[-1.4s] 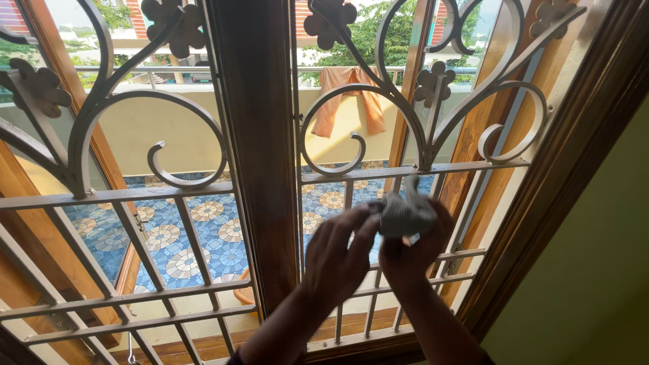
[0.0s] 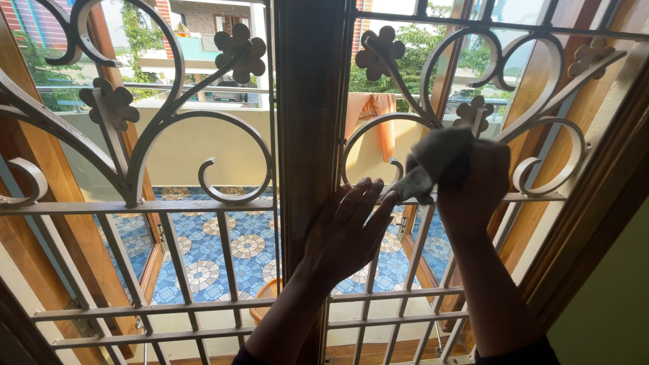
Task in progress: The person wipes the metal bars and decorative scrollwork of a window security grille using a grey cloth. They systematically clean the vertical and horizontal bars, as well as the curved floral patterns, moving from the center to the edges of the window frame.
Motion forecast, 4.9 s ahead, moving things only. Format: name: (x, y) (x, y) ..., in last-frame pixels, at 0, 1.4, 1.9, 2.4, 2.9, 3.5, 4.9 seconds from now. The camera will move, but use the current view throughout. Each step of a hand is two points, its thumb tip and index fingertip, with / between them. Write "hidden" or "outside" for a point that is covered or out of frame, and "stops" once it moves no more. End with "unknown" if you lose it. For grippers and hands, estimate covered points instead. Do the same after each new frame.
grey cloth: (436, 162) (440, 151) (378, 83) (400, 132) (468, 157) (478, 79) (533, 103)
left hand: (386, 215)/(394, 193) (385, 221)/(380, 193) (379, 215)/(372, 197) (386, 211)/(372, 182) (388, 213)/(375, 193) (387, 209)/(371, 189) (387, 208)/(372, 188)
right hand: (455, 154)/(460, 153) (429, 146)/(450, 139) (397, 77)/(401, 77) (406, 126)/(425, 124) (476, 149)/(489, 132) (488, 61)/(498, 62) (546, 76)/(562, 76)

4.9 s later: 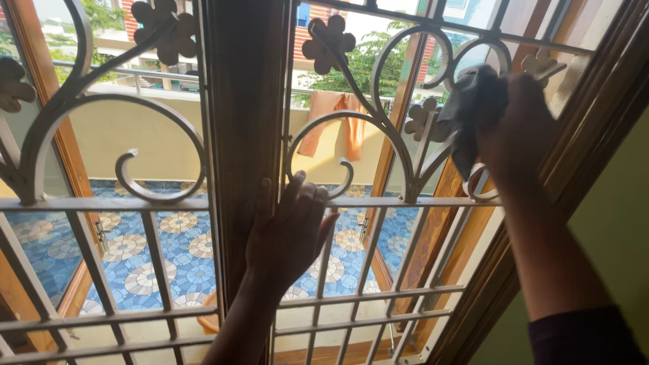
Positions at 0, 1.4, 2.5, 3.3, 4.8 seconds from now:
grey cloth: (474, 112) (461, 130) (461, 162) (481, 105) (411, 61)
left hand: (333, 211)/(318, 190) (444, 153)/(439, 148) (447, 153)/(443, 145) (434, 161)/(442, 143) (347, 38)/outside
right hand: (485, 86)/(499, 87) (477, 129)/(508, 118) (476, 184)/(472, 181) (501, 91)/(508, 82) (370, 31)/outside

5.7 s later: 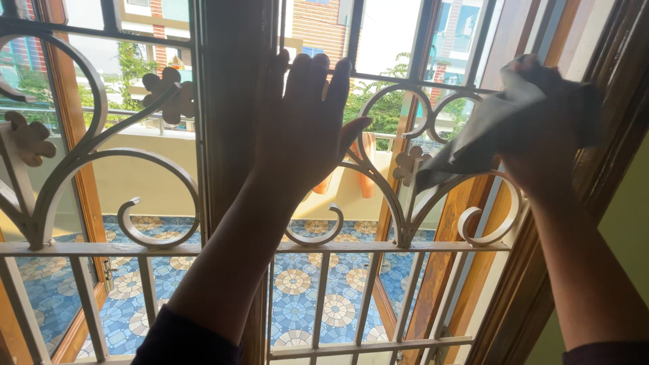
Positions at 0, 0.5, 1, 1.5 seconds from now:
grey cloth: (502, 122) (420, 136) (376, 117) (389, 156)
left hand: (367, 119)/(341, 59) (348, 120)/(332, 55) (281, 80)/(279, 40) (320, 113)/(308, 67)
right hand: (518, 104)/(525, 70) (422, 106)/(429, 70) (287, 49)/(291, 9) (331, 131)/(342, 80)

